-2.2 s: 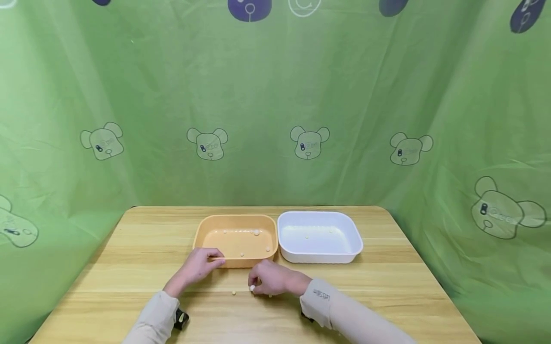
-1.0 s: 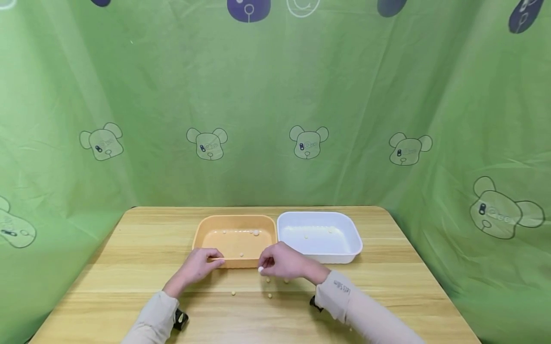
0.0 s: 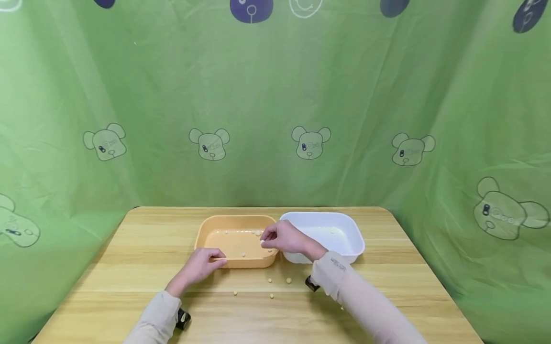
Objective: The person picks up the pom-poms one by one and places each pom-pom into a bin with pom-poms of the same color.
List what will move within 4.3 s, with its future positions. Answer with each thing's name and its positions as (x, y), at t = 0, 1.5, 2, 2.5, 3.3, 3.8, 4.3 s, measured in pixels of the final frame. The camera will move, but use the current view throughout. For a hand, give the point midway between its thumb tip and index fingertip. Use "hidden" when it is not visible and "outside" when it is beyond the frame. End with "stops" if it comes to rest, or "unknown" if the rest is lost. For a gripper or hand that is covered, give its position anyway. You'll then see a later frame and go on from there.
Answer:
white pom-pom: (263, 242) (251, 229) (249, 230) (246, 231) (259, 233) stops
left hand: (241, 260) (241, 260) (241, 260) (241, 259) (242, 259) (243, 256) (253, 271)
right hand: (275, 243) (265, 230) (262, 230) (259, 230) (268, 229) (294, 228) (330, 238)

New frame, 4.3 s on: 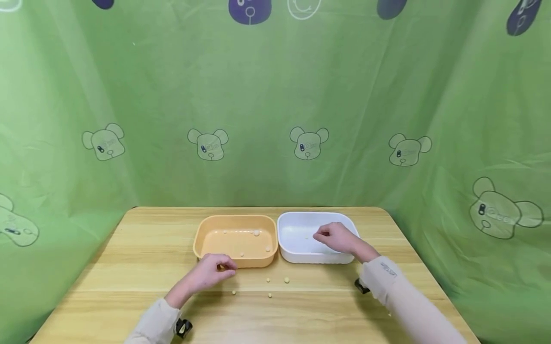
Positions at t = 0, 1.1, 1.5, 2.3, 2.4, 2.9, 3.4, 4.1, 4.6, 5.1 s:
yellow pom-pom: (233, 292) (235, 292) (235, 291) (234, 291) (235, 291) (242, 288) (256, 276) (259, 275) (261, 270) (269, 251)
left hand: (251, 270) (254, 290) (252, 291) (250, 291) (250, 291) (257, 289) (269, 276) (273, 275) (275, 272) (283, 253)
right hand: (328, 238) (352, 253) stops

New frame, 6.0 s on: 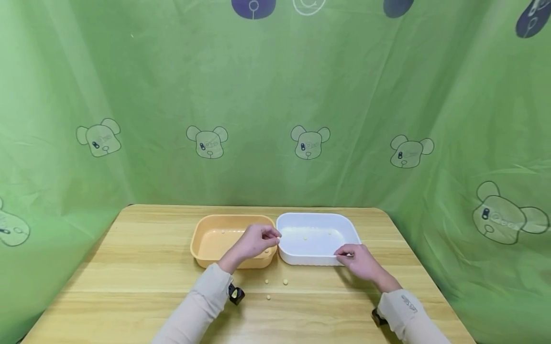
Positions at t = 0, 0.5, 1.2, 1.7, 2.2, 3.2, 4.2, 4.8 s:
yellow pom-pom: (279, 239) (283, 234) (290, 230) (288, 229) (289, 229) (302, 247) stops
left hand: (293, 238) (297, 234) (304, 231) (302, 230) (303, 229) (295, 232) (281, 266) (279, 280)

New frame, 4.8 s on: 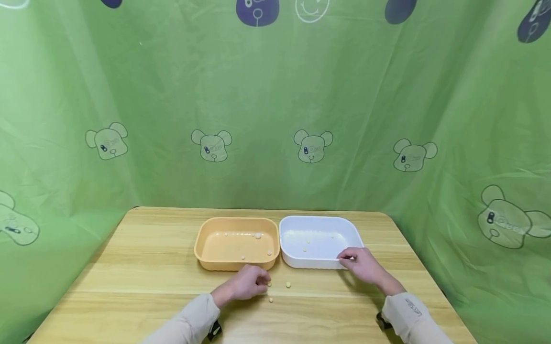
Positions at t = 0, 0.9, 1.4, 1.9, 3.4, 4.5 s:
yellow pom-pom: (269, 284) (268, 286) (268, 287) (268, 288) (277, 272) (283, 251)
left hand: (282, 284) (282, 286) (282, 286) (281, 288) (291, 273) (298, 250)

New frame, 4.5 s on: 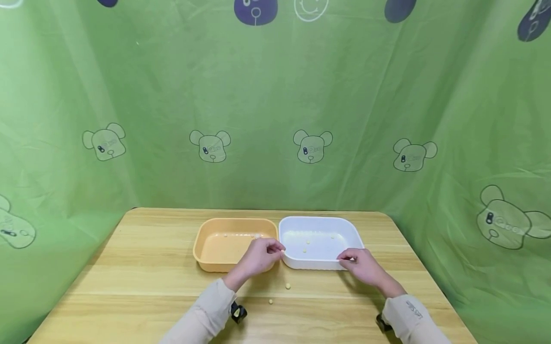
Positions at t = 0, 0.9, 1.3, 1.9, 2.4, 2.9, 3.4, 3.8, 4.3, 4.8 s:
yellow pom-pom: (282, 252) (285, 240) (287, 235) (288, 228) (291, 225) (292, 225) (292, 226) (319, 237) stops
left hand: (297, 251) (300, 241) (302, 236) (302, 229) (304, 225) (306, 226) (306, 228) (306, 227) (300, 224) (297, 237)

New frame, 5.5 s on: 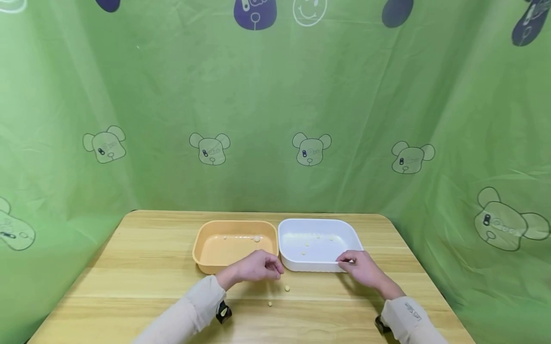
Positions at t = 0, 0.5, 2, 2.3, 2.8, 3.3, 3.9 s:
yellow pom-pom: (270, 304) (270, 304) (271, 303) (271, 304) (278, 302) (282, 296) (285, 282)
left hand: (294, 275) (288, 291) (285, 303) (285, 304) (292, 301) (296, 297) (299, 282)

